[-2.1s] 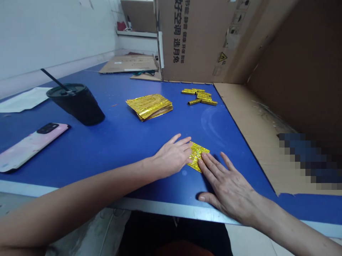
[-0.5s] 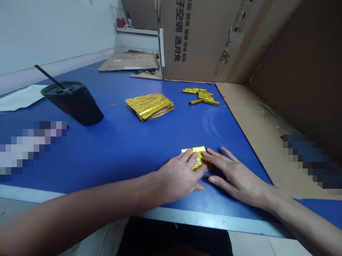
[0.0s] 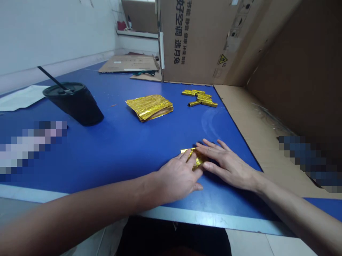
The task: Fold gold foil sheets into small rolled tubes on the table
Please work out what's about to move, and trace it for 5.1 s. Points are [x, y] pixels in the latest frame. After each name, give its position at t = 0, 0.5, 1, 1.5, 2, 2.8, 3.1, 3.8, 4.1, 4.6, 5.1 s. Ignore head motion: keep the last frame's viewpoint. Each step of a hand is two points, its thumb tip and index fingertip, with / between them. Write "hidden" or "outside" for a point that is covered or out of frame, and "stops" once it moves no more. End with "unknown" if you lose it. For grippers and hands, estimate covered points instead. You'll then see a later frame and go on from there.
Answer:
left hand: [202, 188]/[201, 167] [203, 186]/[201, 171] [199, 185]/[202, 176] [203, 204]/[201, 172] [206, 205]/[204, 173] [205, 206]/[205, 180] [205, 206]/[204, 175] [205, 206]/[203, 176] [206, 204]/[204, 175] [191, 168]/[195, 162] [192, 163]/[193, 164]
right hand: [204, 166]/[195, 148] [198, 167]/[188, 155] [194, 173]/[182, 156] [196, 170]/[189, 151] [196, 165]/[191, 147] [190, 182]/[182, 152] [195, 166]/[186, 148] [195, 169]/[188, 148] [210, 145]/[205, 138] [207, 168]/[202, 166] [202, 168]/[199, 171]

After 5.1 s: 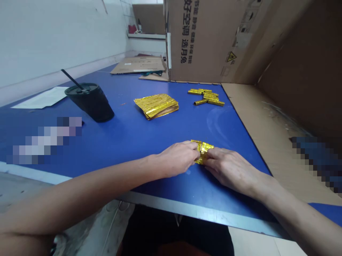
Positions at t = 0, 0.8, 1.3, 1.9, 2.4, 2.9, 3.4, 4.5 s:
right hand: [205, 165]/[201, 169] [204, 162]/[204, 165] [205, 160]/[202, 162] [207, 158]/[200, 158] [206, 156]/[199, 157] [205, 158]/[195, 152] [202, 155]/[196, 155] [205, 159]/[198, 163]

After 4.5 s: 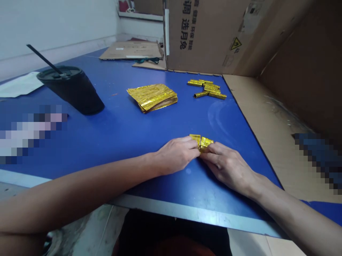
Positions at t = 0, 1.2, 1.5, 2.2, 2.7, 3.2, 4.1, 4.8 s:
left hand: [197, 155]/[197, 157] [192, 162]/[197, 162] [192, 162]/[197, 161] [197, 155]/[198, 156] [197, 156]/[198, 158] [196, 153]/[199, 156] [193, 150]/[197, 153] [193, 152]/[194, 153]
right hand: [207, 158]/[198, 161] [210, 147]/[201, 136] [210, 150]/[199, 138] [209, 158]/[202, 159] [209, 158]/[198, 161] [209, 156]/[202, 157] [211, 154]/[206, 157] [213, 154]/[210, 158]

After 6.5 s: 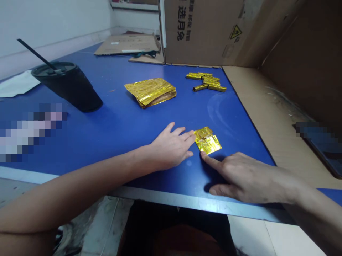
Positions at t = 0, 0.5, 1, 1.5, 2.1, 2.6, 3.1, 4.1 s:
folded gold foil sheet: [206, 141] [207, 141] [207, 141] [206, 141] [203, 136] [199, 133] [199, 134] [197, 137]
left hand: [192, 153]/[196, 138] [200, 161]/[197, 137] [201, 164]/[197, 137] [201, 159]/[196, 137] [197, 155]/[193, 143] [195, 153]/[192, 146] [196, 154]/[192, 147] [203, 172]/[200, 157]
right hand: [212, 187]/[202, 162] [212, 186]/[205, 165] [212, 186]/[204, 168] [214, 146]/[204, 140] [205, 154]/[201, 149] [210, 147]/[204, 146] [208, 148]/[203, 144] [213, 145]/[204, 142]

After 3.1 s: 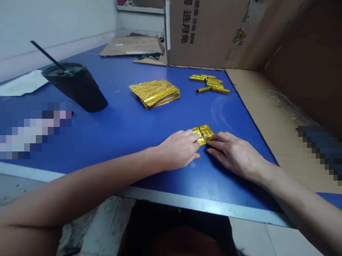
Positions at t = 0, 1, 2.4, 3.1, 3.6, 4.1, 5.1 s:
left hand: [199, 156]/[195, 149] [206, 173]/[203, 158] [199, 160]/[194, 153] [190, 148]/[188, 147] [193, 149]/[195, 147] [192, 146]/[195, 144] [194, 134]/[195, 133]
right hand: [211, 150]/[206, 146] [217, 147]/[207, 144] [207, 168]/[203, 162] [208, 154]/[202, 154] [208, 151]/[201, 150] [207, 148]/[200, 149] [208, 136]/[204, 137]

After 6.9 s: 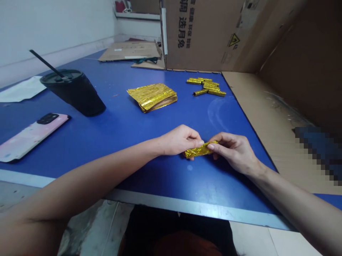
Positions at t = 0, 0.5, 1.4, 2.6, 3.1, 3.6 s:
folded gold foil sheet: [201, 150] [200, 155] [201, 165] [206, 165] [210, 163] [212, 160]
left hand: [204, 143]/[201, 149] [201, 149]/[200, 152] [201, 156]/[199, 158] [203, 165]/[199, 165] [204, 162]/[204, 163] [212, 161]/[207, 162]
right hand: [208, 145]/[209, 147] [206, 149]/[208, 150] [206, 152]/[211, 158] [208, 149]/[211, 155] [208, 143]/[213, 152] [207, 143]/[214, 151]

